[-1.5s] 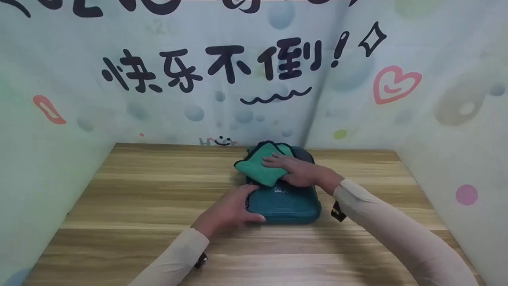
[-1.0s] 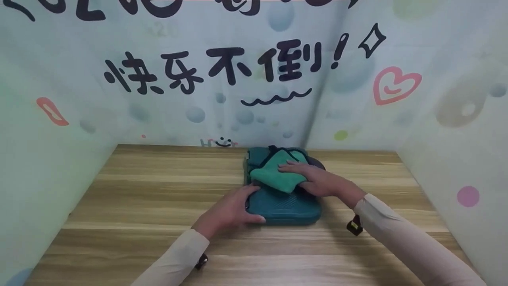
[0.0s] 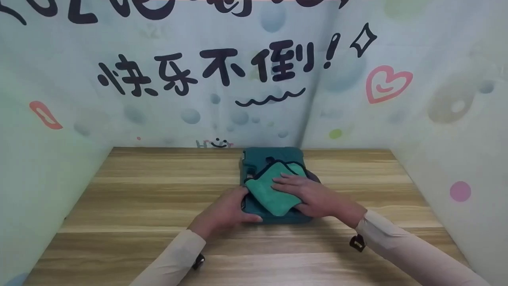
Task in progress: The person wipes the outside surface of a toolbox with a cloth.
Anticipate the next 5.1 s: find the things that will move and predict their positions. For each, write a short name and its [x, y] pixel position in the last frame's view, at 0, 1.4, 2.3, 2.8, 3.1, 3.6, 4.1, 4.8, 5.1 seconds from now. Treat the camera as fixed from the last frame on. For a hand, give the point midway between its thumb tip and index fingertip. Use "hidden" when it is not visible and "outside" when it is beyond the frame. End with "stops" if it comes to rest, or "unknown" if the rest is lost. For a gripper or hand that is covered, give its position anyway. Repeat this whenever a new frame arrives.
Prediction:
green cloth with black trim: [279, 188] [263, 227] [258, 231] [258, 230] [263, 231] [299, 230] [316, 229] [293, 228] [266, 229]
left hand: [257, 197] [251, 189] stops
right hand: [281, 188] [258, 237] [250, 236] [251, 238] [257, 236] [291, 233] [311, 233] [287, 233] [260, 235]

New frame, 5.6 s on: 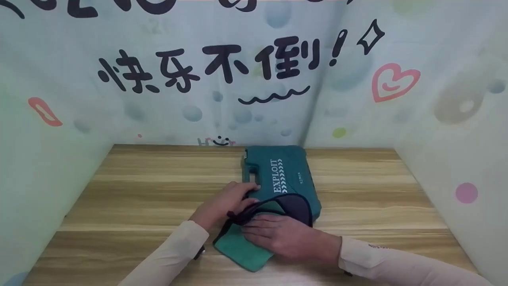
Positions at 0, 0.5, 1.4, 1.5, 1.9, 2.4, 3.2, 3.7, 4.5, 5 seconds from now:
green cloth with black trim: [258, 230] [294, 230] [314, 189] [312, 184] [288, 174] [254, 166] [249, 177] [260, 174] [359, 161] [353, 169]
left hand: [257, 188] [258, 189] [259, 189] [259, 188] [262, 191] [265, 200] [267, 205] [267, 205] [240, 174] [245, 179]
right hand: [251, 235] [287, 234] [312, 183] [310, 176] [283, 165] [246, 166] [251, 182] [258, 168] [368, 138] [366, 146]

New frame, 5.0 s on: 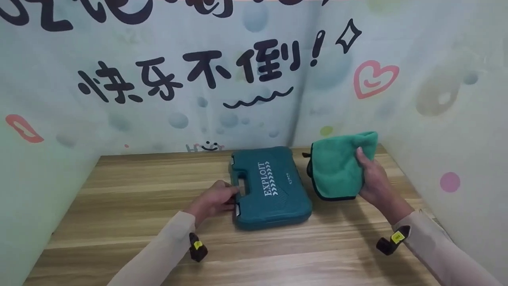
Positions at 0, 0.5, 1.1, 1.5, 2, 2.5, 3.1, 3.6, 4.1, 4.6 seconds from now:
teal plastic toolbox: [269, 187] [258, 185] [229, 192] [255, 195] [268, 207] [266, 206] [264, 206] [267, 200] [267, 197] [267, 193]
green cloth with black trim: [340, 166] [343, 167] [356, 163] [345, 161] [344, 168] [335, 171] [307, 170] [299, 162] [297, 159] [300, 170]
left hand: [235, 183] [230, 175] [232, 160] [273, 164] [301, 180] [300, 181] [267, 208] [264, 210] unknown
right hand: [351, 143] [355, 144] [369, 142] [358, 140] [355, 144] [342, 149] [307, 158] [295, 156] [296, 159] [297, 169]

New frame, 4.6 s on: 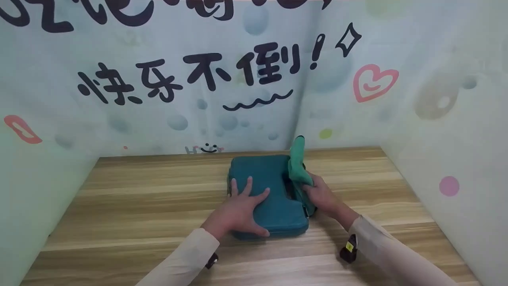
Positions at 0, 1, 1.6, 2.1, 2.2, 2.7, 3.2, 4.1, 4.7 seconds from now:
green cloth with black trim: [299, 173] [302, 196] [301, 175] [294, 159] [293, 158] [289, 155] [292, 166] [280, 189] [269, 211]
right hand: [296, 172] [301, 197] [299, 176] [294, 157] [294, 155] [291, 152] [289, 161] [282, 194] [270, 216]

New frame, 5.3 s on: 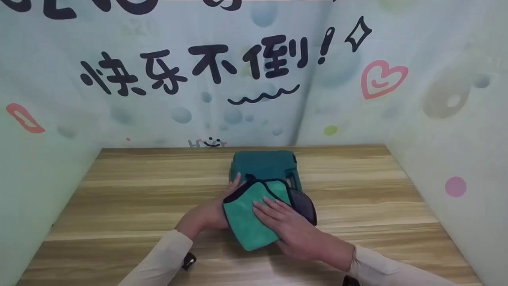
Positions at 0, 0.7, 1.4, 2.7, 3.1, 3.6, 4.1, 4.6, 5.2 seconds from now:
green cloth with black trim: [263, 212] [257, 210] [253, 209] [246, 169] [250, 159] [274, 152] [276, 154] [263, 176] [261, 192]
left hand: [250, 192] [243, 187] [242, 191] [240, 194] [244, 195] [246, 197] [247, 195] [245, 199] [249, 200]
right hand: [264, 216] [250, 214] [249, 212] [246, 170] [252, 157] [278, 146] [283, 150] [265, 179] [265, 192]

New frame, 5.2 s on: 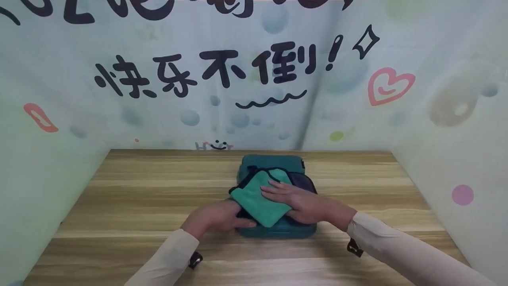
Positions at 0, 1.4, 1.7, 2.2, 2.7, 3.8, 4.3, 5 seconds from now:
green cloth with black trim: [267, 195] [285, 168] [283, 187] [286, 216] [285, 216] [283, 159] [283, 155] hidden
right hand: [271, 195] [292, 168] [290, 189] [290, 217] [297, 214] [289, 157] [291, 149] unknown

